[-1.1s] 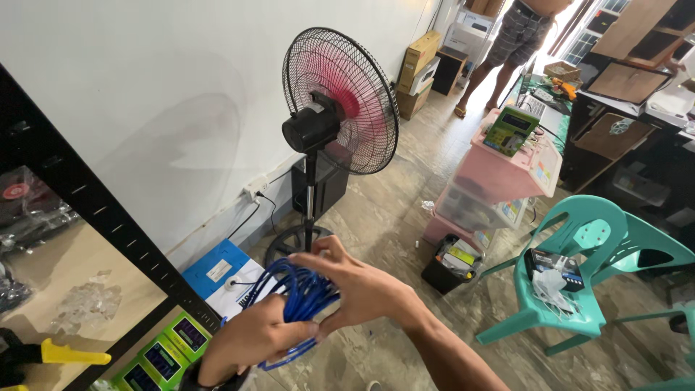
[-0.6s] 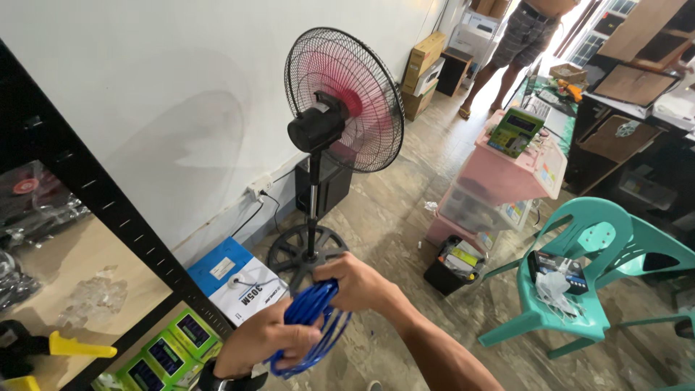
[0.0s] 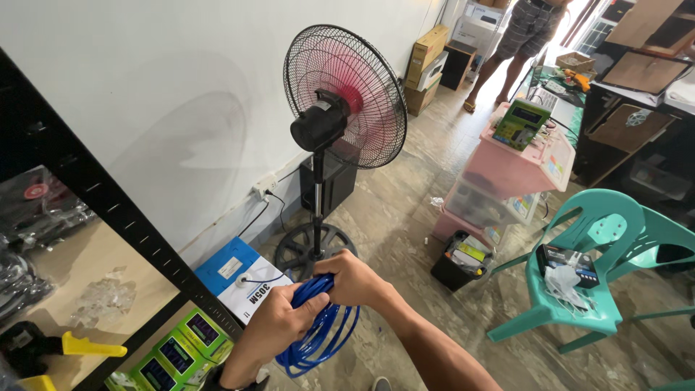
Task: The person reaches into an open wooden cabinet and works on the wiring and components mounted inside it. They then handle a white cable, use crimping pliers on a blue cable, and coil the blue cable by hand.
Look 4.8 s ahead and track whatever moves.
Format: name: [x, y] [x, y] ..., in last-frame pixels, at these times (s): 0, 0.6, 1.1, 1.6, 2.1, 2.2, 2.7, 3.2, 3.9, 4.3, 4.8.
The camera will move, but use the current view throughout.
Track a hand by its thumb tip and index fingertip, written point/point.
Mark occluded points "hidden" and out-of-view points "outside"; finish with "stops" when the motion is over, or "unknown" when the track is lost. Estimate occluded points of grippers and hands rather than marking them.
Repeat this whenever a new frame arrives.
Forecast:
coiled blue network cable: [317, 326] [285, 304] [257, 331] [223, 290] [258, 240] [271, 243] [302, 294] [311, 322] [316, 339] [314, 366] [245, 276]
left hand: [326, 299]/[321, 309] [268, 289]/[264, 300] [209, 334]/[213, 335] [182, 307]/[189, 330] [288, 248]/[269, 259] [297, 251]/[277, 257] [306, 288]/[297, 285] [313, 305]/[306, 317] [296, 315]/[298, 325] [261, 359]/[274, 348] [284, 291]/[258, 304]
right hand: [327, 291]/[322, 281] [312, 283]/[294, 274] [259, 313]/[247, 299] [273, 332]/[272, 336] [326, 380]/[323, 370] [336, 365]/[336, 350] [311, 277]/[322, 263] [306, 277]/[304, 271] [329, 240]/[310, 256] [302, 306]/[290, 299] [312, 375]/[314, 369]

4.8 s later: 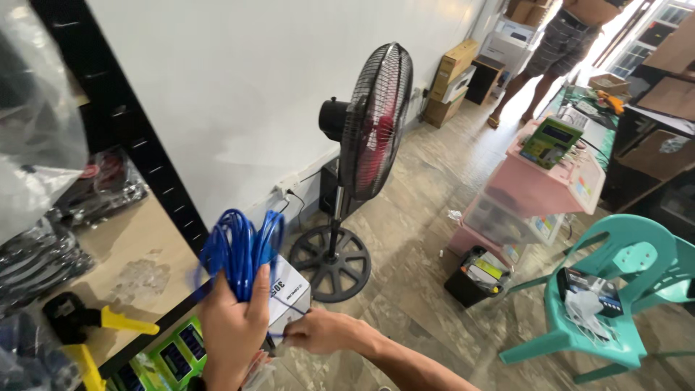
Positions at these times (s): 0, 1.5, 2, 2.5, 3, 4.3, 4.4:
coiled blue network cable: [242, 258] [281, 288] [239, 254] [283, 270] [320, 322] [305, 324] [300, 321]
left hand: [265, 269]/[247, 277] [227, 286]/[250, 285] [217, 271]/[222, 274] [315, 278]/[290, 272] [320, 322]/[319, 304] [296, 326]/[296, 317] [285, 325]/[291, 305]
right hand: [287, 343]/[290, 340] [292, 297]/[287, 286] [286, 322]/[285, 328] [335, 335]/[321, 322] [321, 314]/[314, 273] [314, 317]/[295, 291] [324, 311]/[297, 282]

